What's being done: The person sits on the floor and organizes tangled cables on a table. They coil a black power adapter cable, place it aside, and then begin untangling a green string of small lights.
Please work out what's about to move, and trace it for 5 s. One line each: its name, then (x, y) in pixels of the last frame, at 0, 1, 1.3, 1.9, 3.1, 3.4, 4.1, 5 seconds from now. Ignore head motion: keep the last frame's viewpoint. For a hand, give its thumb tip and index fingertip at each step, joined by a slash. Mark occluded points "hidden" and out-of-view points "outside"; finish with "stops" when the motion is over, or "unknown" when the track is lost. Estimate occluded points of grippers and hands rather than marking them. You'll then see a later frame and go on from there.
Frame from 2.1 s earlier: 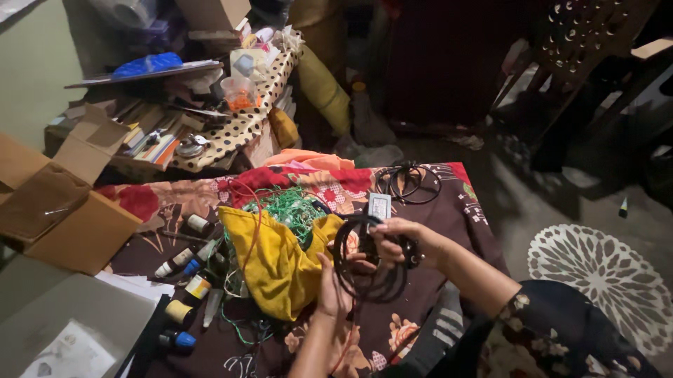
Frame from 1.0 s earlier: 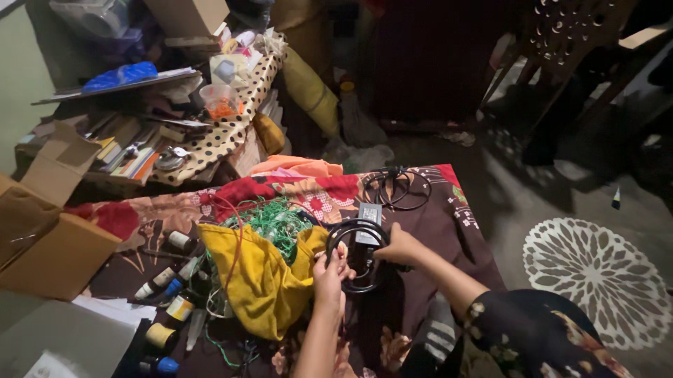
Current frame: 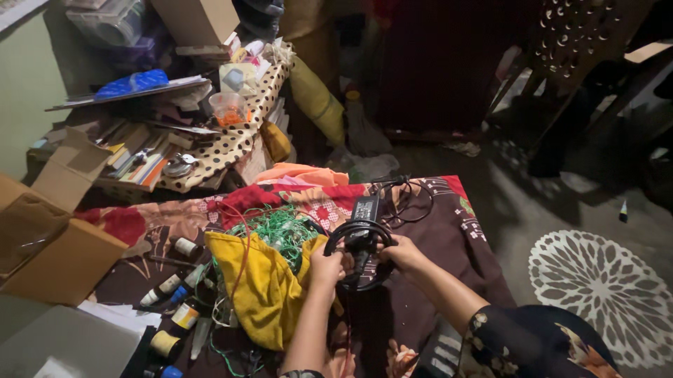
black power adapter with coiled cable: (361, 250) (343, 279) (358, 266) (370, 247) (383, 221) (399, 209) (363, 247) (352, 250)
left hand: (343, 246)/(345, 245) (327, 276)/(332, 262) (341, 262)/(343, 250) (319, 214)/(340, 232) (380, 348)/(371, 298) (315, 332)/(319, 317) (303, 216)/(316, 203) (345, 222)/(318, 204)
right hand: (379, 256)/(375, 246) (353, 274)/(349, 224) (360, 274)/(360, 222) (375, 228)/(367, 218) (395, 194)/(377, 210) (412, 180)/(404, 192) (358, 229)/(360, 220) (351, 240)/(334, 238)

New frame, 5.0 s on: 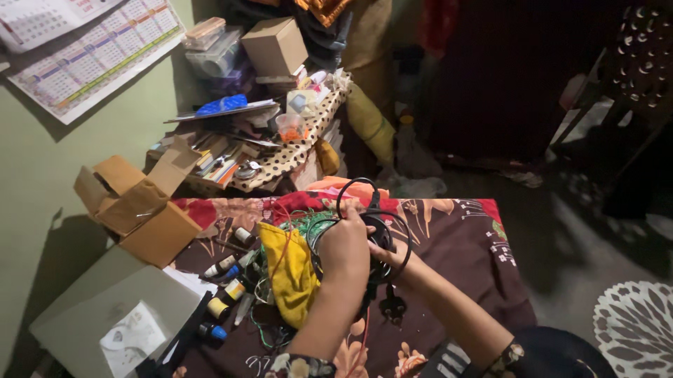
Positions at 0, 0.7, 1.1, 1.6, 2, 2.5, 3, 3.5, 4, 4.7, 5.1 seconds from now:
black power adapter with coiled cable: (372, 250) (353, 243) (349, 247) (351, 253) (358, 249) (362, 244) (344, 281) (345, 289) (344, 290) (354, 310) (355, 306)
left hand: (368, 224)/(348, 206) (333, 240)/(335, 239) (324, 232)/(329, 241) (349, 263)/(346, 248) (336, 260)/(356, 262) (317, 277)/(326, 267) (330, 265)/(326, 257) (335, 277)/(339, 273) (337, 279)/(336, 274) (346, 298)/(348, 280) (336, 277)/(320, 271)
right hand: (372, 240)/(359, 238) (368, 245)/(361, 234) (367, 256)/(360, 241) (370, 253)/(353, 244) (376, 242)/(364, 244) (377, 245)/(372, 241) (360, 279)/(350, 270) (358, 277)/(344, 280) (375, 252)/(352, 259) (355, 302)/(354, 288) (356, 291)/(356, 288)

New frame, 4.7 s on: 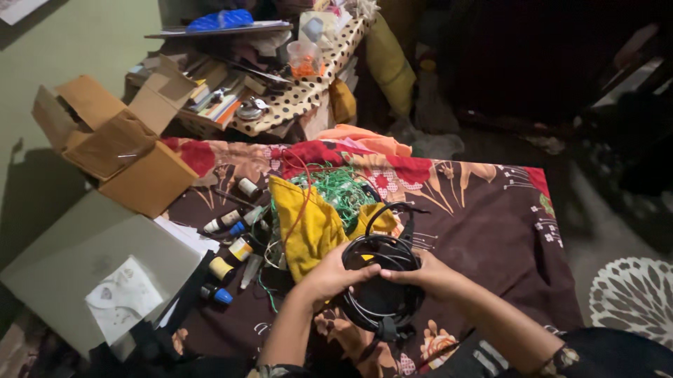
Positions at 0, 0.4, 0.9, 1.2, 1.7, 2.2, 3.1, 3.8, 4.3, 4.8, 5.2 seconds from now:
black power adapter with coiled cable: (382, 281) (382, 277) (387, 275) (376, 280) (367, 264) (355, 271) (369, 271) (382, 268) (391, 261) (380, 265) (380, 265)
short black tie strap: hidden hidden hidden hidden hidden hidden hidden hidden hidden (166, 373) outside
long black fabric strap: hidden hidden hidden (140, 331) (140, 331) (140, 331) (153, 321) outside outside outside outside
black fabric strap: hidden hidden (93, 366) (93, 366) (93, 366) outside hidden hidden hidden hidden hidden
left hand: (377, 270)/(376, 248) (365, 245)/(342, 236) (218, 266)/(211, 269) (168, 332)/(164, 331) (234, 371)/(214, 369) outside (184, 319)/(167, 322) outside (88, 359)/(89, 349) (137, 355)/(132, 356) outside
right hand: (385, 273)/(378, 256) (384, 261)/(381, 256) (392, 259)/(393, 261) (385, 264)/(386, 274) (359, 260)/(364, 266) (354, 258)/(361, 260) (373, 263)/(373, 250) (405, 297)/(380, 257) (396, 246)/(395, 242) (382, 252)/(387, 251) (386, 255)/(390, 251)

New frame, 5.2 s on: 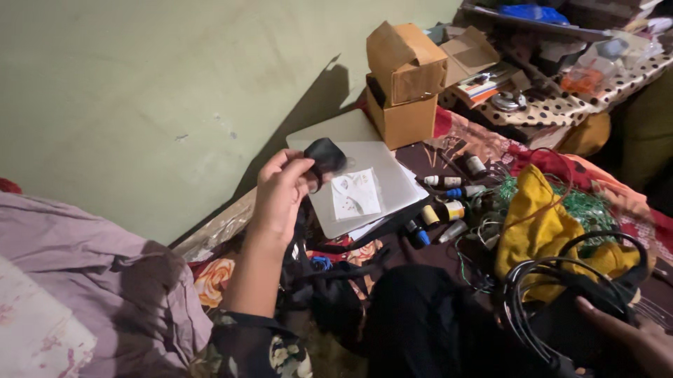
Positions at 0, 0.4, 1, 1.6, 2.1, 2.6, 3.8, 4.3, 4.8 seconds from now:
black power adapter with coiled cable: (566, 313) (562, 330) (634, 372) (615, 364) (569, 348) (574, 332) (578, 335) (570, 331) (560, 343)
short black tie strap: (325, 158) (377, 233) (584, 322) (544, 360) (506, 352) (531, 342) (580, 310) (573, 302) (564, 315)
left hand: (311, 163)/(313, 160) (378, 206)/(363, 210) (628, 340)/(608, 351) (590, 323)/(586, 335) (551, 319)/(553, 331) (553, 319)/(556, 330) (560, 305)/(536, 305) (562, 303)/(559, 301) (551, 311)/(554, 304)
right hand: (586, 307)/(584, 307) (581, 314)/(581, 319) (659, 355)/(622, 347) (641, 356)/(620, 357) (589, 345)/(592, 358) (587, 338)/(603, 342) (614, 320)/(612, 319) (601, 316)/(604, 316) (582, 320)/(579, 320)

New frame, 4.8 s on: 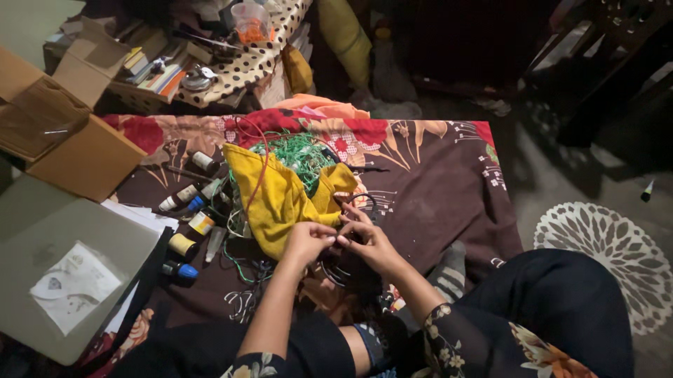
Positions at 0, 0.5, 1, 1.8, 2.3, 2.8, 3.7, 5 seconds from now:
black power adapter with coiled cable: (345, 262) (348, 263) (351, 265) (351, 251) (356, 252) (352, 255) (354, 248) (354, 264)
short black tie strap: (336, 239) (335, 237) (333, 237) (335, 226) (340, 228) (337, 239) (340, 227) (330, 239)
left hand: (334, 238)/(334, 230) (338, 237)/(337, 234) (327, 247)/(332, 242) (324, 237)/(324, 236) (341, 232)/(339, 237) (338, 255)/(336, 258) (337, 236)/(338, 232) (335, 241)/(333, 247)
right hand: (339, 241)/(339, 240) (340, 246)/(339, 232) (336, 250)/(340, 243) (350, 221)/(346, 216) (343, 215)/(339, 221) (340, 214)/(335, 221) (347, 210)/(343, 210) (340, 249)/(337, 244)

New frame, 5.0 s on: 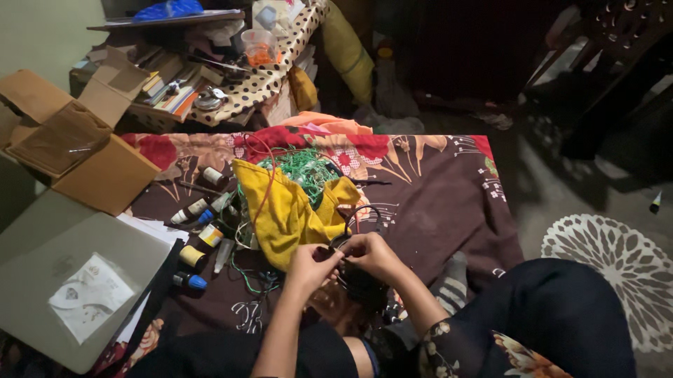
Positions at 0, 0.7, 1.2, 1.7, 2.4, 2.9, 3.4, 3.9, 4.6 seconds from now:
black power adapter with coiled cable: (359, 275) (359, 275) (365, 276) (361, 274) (362, 256) (366, 263) (378, 253) (345, 280) (156, 335)
left hand: (340, 253)/(338, 259) (335, 266)/(327, 256) (336, 258)/(338, 254) (332, 258)/(335, 256) (335, 264)/(327, 267) (336, 245)/(341, 264) (341, 242)/(354, 230) (333, 316)/(300, 259) outside/(125, 358)
right hand: (345, 260)/(342, 256) (339, 261)/(337, 260) (338, 248)/(334, 250) (338, 249)/(336, 247) (343, 246)/(346, 235) (394, 223)/(391, 247) (410, 217)/(382, 227) (348, 230)/(318, 231) (85, 298)/(35, 304)

